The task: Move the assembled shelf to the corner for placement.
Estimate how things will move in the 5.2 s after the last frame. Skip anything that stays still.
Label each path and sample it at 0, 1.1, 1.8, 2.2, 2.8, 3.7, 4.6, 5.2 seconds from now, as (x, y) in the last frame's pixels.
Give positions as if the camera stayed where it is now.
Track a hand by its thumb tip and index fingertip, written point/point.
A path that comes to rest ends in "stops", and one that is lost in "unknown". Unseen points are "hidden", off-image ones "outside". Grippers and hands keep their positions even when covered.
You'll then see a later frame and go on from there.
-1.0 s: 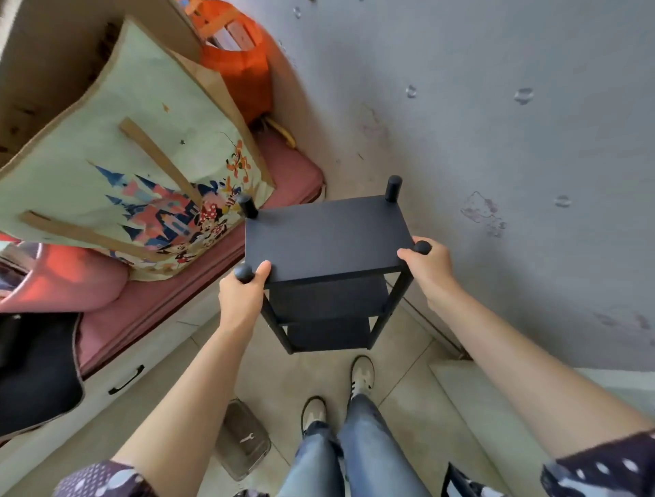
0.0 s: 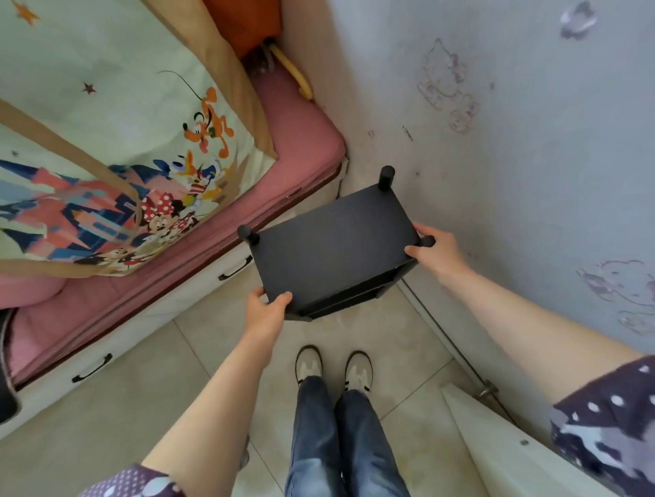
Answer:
black tiered shelf: (333, 251) (334, 241) (340, 245) (346, 246) (366, 232) (366, 209) (367, 209) (377, 209)
left hand: (288, 293)/(270, 287) (300, 251)/(284, 222) (315, 270)/(297, 230) (318, 260)/(308, 245) (347, 265)/(332, 241) (356, 245)/(337, 226) (307, 161)/(296, 154) (308, 162)/(313, 159)
right hand: (407, 251)/(411, 223) (392, 219)/(402, 223) (376, 201)/(376, 199) (376, 220)/(377, 214) (382, 204)/(387, 187) (379, 177)/(380, 158) (424, 223)/(424, 242) (437, 223)/(427, 227)

